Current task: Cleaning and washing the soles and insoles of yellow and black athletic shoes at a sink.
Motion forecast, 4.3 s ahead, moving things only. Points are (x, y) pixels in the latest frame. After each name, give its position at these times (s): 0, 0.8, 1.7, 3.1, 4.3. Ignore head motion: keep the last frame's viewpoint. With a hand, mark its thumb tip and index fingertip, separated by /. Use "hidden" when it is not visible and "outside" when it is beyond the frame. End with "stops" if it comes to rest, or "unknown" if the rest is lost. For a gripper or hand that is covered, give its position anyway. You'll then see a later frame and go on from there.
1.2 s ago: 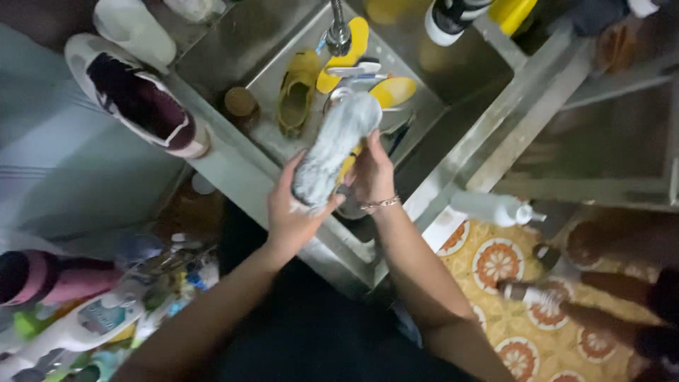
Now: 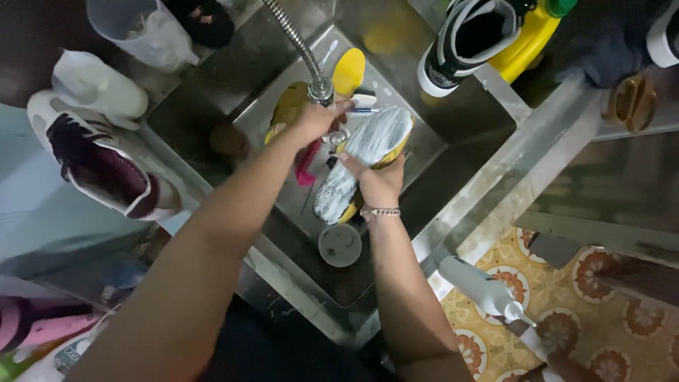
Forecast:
yellow shoe with black sole: (363, 162) (357, 161) (352, 147) (365, 137) (377, 130)
flexible metal faucet sprayer: (319, 89) (354, 74) (359, 78) (359, 78) (356, 85)
left hand: (348, 107)/(341, 105) (340, 81)/(350, 70) (350, 83)/(356, 82) (348, 88)/(357, 80) (346, 96)/(355, 85)
right hand: (342, 156)/(375, 141) (336, 161)/(361, 134) (333, 151)/(353, 118) (345, 138)/(368, 115) (395, 114)/(393, 106)

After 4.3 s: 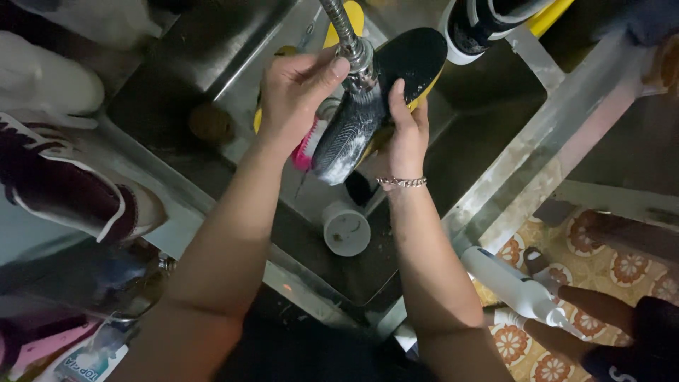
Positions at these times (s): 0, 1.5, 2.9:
yellow shoe with black sole: (379, 104) (398, 91) (347, 137)
flexible metal faucet sprayer: (356, 55) (348, 66) (360, 46)
left hand: (342, 67)/(352, 50) (336, 70)/(342, 57) (348, 50)/(352, 31)
right hand: (401, 84)/(396, 72) (429, 77)/(420, 69) (358, 108)/(361, 97)

